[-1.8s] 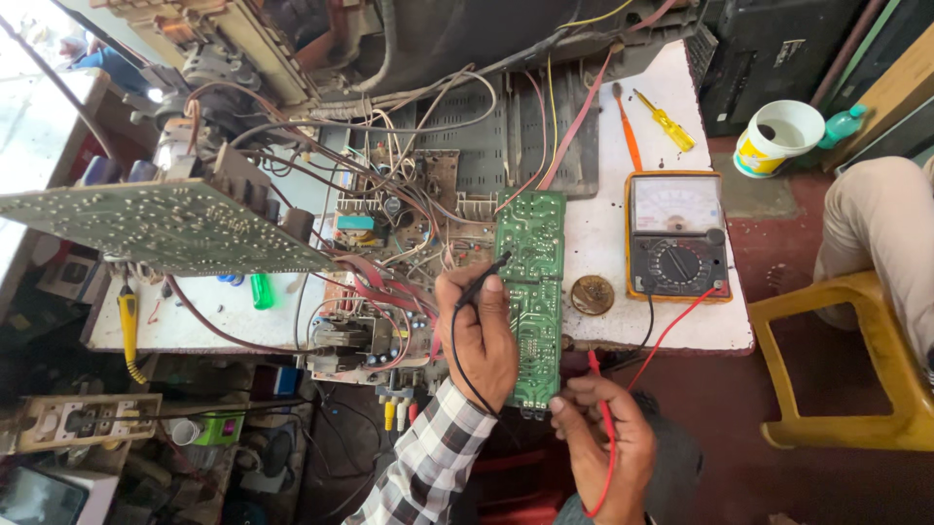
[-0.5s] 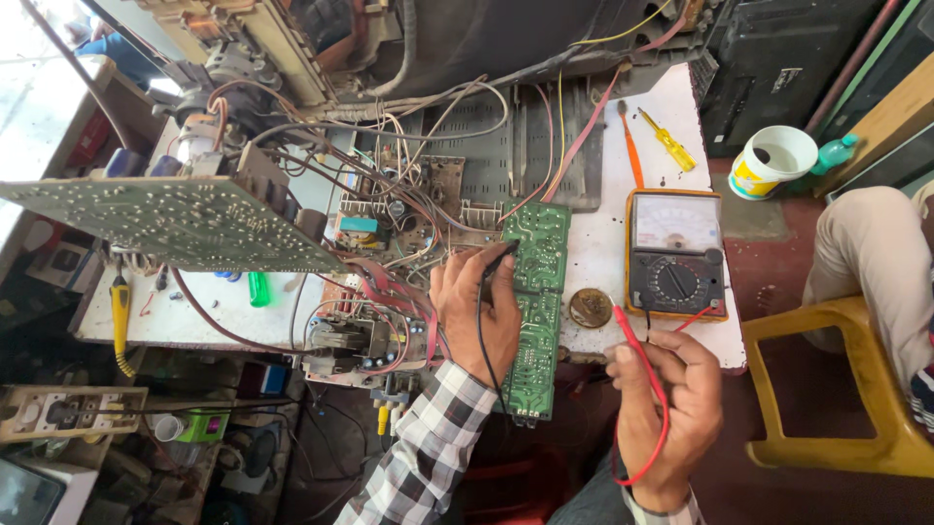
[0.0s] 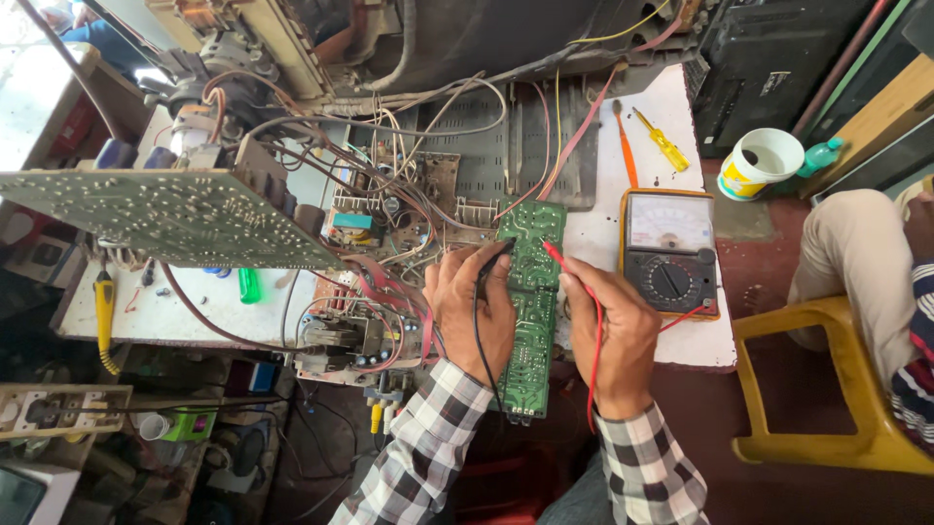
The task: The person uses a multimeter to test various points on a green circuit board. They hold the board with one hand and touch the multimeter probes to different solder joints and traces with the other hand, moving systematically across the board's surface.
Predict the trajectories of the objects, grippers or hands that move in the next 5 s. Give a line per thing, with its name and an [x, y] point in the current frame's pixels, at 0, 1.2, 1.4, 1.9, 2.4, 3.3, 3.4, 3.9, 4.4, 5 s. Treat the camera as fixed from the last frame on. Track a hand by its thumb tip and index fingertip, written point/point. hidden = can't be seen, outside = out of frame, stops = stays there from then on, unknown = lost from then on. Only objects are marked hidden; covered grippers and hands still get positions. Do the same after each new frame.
red multimeter probe with lead: [556, 257] [592, 293] [604, 307] [539, 313] [480, 254] [500, 245] stops
black multimeter probe with lead: [501, 251] [522, 288] [545, 313] [606, 379] [626, 309] [611, 294] [611, 293] [560, 264] [542, 254] [608, 263]
left hand: [503, 259]/[501, 243] [528, 297]/[527, 271] [560, 349]/[570, 332] [541, 351]/[548, 336] [478, 274]/[479, 251] [488, 268]/[487, 247] stops
right hand: [568, 279]/[573, 260] [600, 325]/[620, 314] [605, 353]/[614, 332] [601, 352]/[609, 337] [647, 349]/[646, 329] [633, 331]/[636, 311] [634, 329]/[634, 310] [577, 295]/[581, 274] [554, 277]/[555, 258] [625, 294]/[629, 277]

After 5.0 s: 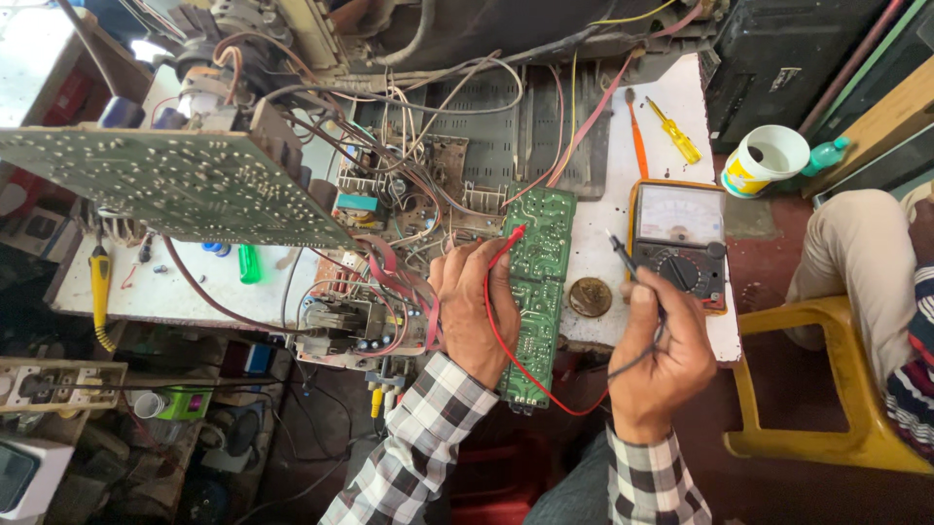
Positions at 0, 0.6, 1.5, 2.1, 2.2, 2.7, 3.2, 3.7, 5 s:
black multimeter probe with lead: [623, 257] [595, 282] [570, 247] [561, 285] [557, 283] [547, 280] [545, 278] [549, 283] [549, 288]
right hand: [640, 289]/[645, 272] [607, 310]/[613, 292] [577, 266]/[580, 244] [582, 310]/[583, 293] [579, 309]/[578, 291] [562, 303]/[562, 284] [559, 303]/[559, 284] [566, 306]/[566, 291] [567, 307]/[566, 292]

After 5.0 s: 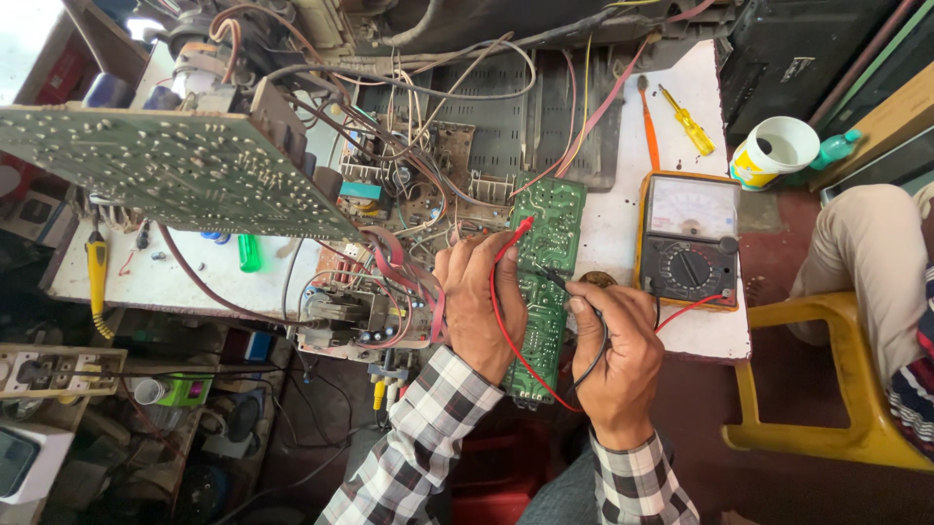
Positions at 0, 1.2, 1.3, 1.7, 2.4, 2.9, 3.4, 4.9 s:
black multimeter probe with lead: [556, 279] [558, 274] [558, 274] [559, 266] [564, 263] [556, 275] [556, 271] [635, 325]
right hand: [575, 298]/[574, 282] [576, 294]/[576, 278] [576, 295]/[576, 279] [576, 289]/[574, 271] [583, 286]/[583, 270] [575, 297]/[576, 281] [575, 294]/[574, 279] [655, 362]/[654, 341]

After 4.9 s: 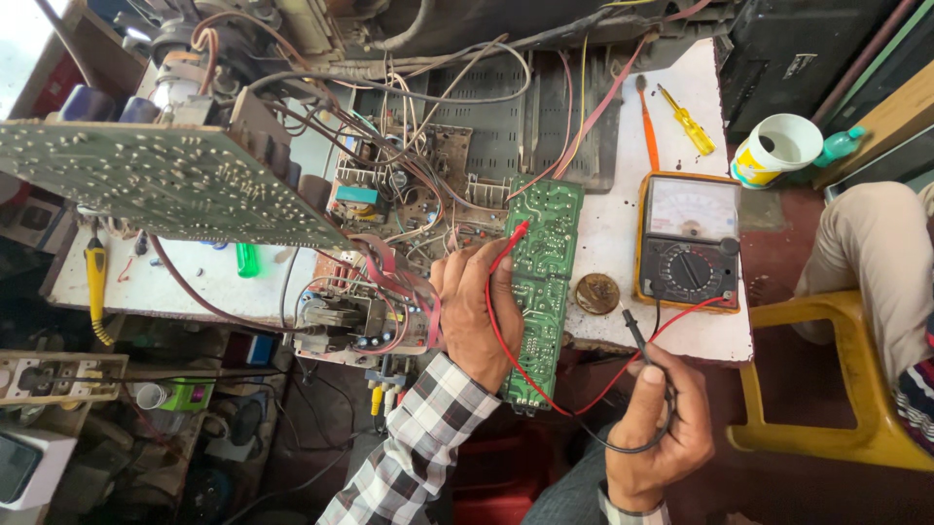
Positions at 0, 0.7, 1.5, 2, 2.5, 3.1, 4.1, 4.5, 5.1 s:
red multimeter probe with lead: [518, 233] [520, 233] [519, 233] [518, 233] [492, 256] [493, 252] [518, 250] [518, 250] [510, 249]
black multimeter probe with lead: [635, 330] [614, 328] [611, 326] [605, 320] [607, 321] [561, 242] stops
left hand: [502, 261]/[503, 240] [504, 260]/[503, 240] [503, 260]/[502, 240] [501, 261]/[500, 242] [482, 267]/[478, 251] [484, 266]/[487, 249] [506, 265]/[503, 248] [505, 263]/[503, 249] [497, 262]/[498, 248]
right hand: [655, 368]/[655, 346] [634, 361]/[637, 340] [630, 361]/[633, 340] [626, 350]/[628, 331] [629, 351]/[629, 333] [572, 269]/[573, 247] stops

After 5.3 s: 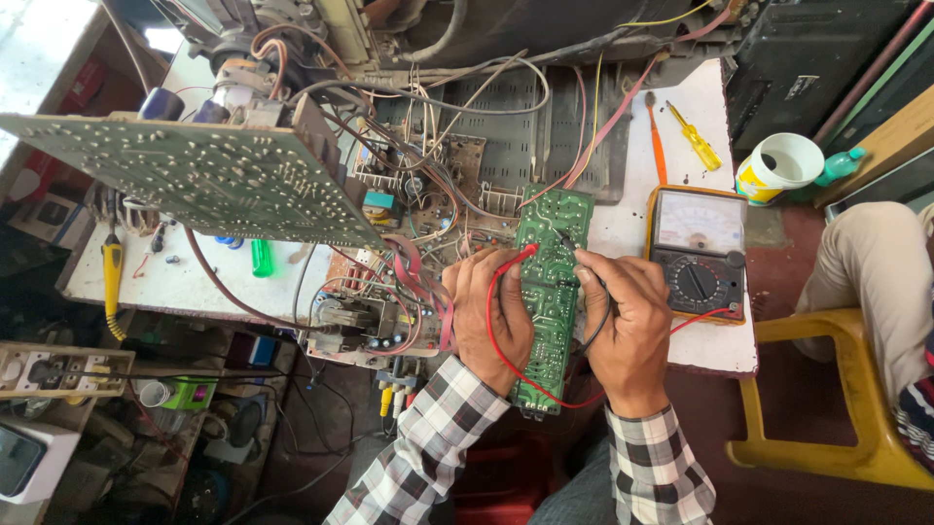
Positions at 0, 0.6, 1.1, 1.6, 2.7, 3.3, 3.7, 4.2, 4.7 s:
black multimeter probe with lead: [571, 248] [572, 247] [574, 246] [571, 244] [721, 260] [701, 281] [690, 275] [573, 252] [571, 245]
right hand: [578, 273]/[580, 252] [583, 271]/[585, 250] [583, 271]/[585, 250] [574, 272]/[579, 252] [690, 280]/[695, 270] [688, 271]/[704, 277] [684, 284]/[697, 273] [576, 266]/[587, 247] [574, 259]/[583, 241]

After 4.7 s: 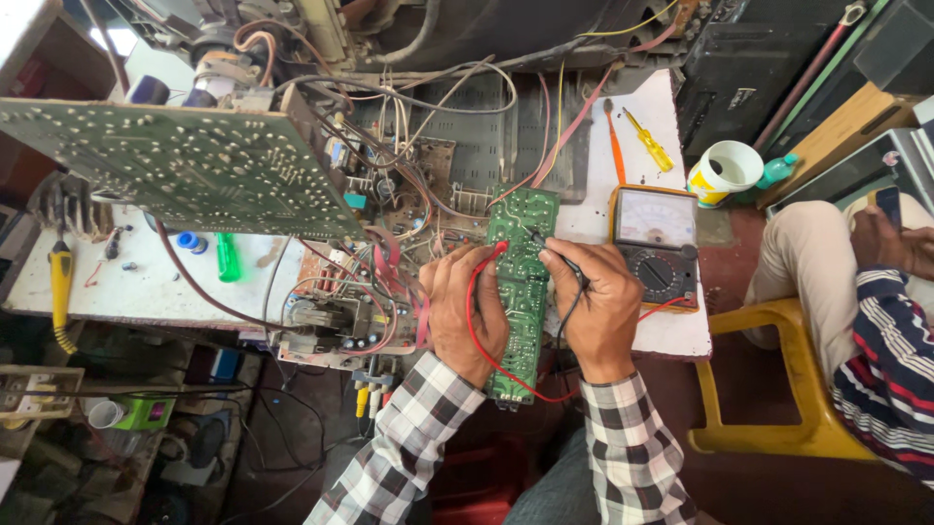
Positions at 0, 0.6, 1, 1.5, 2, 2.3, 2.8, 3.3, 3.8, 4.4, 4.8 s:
black multimeter probe with lead: [541, 242] [538, 241] [540, 242] [561, 255] [597, 274] [613, 298] [611, 303] [611, 307] [607, 313] [607, 315] [574, 282]
left hand: [489, 265]/[492, 246] [487, 267]/[490, 250] [489, 266]/[493, 249] [478, 273]/[478, 256] [476, 276]/[474, 259] [476, 280]/[471, 262] [477, 280]/[478, 263] [482, 278]/[487, 258] [479, 278]/[482, 262] [484, 277]/[490, 263] [487, 279]/[493, 264]
right hand: [544, 255]/[552, 238] [540, 256]/[550, 241] [542, 258]/[552, 240] [555, 256]/[565, 239] [605, 297]/[612, 284] [623, 326]/[628, 314] [623, 328]/[629, 321] [622, 332]/[635, 323] [614, 335]/[625, 327] [616, 338]/[627, 330] [582, 304]/[598, 288]

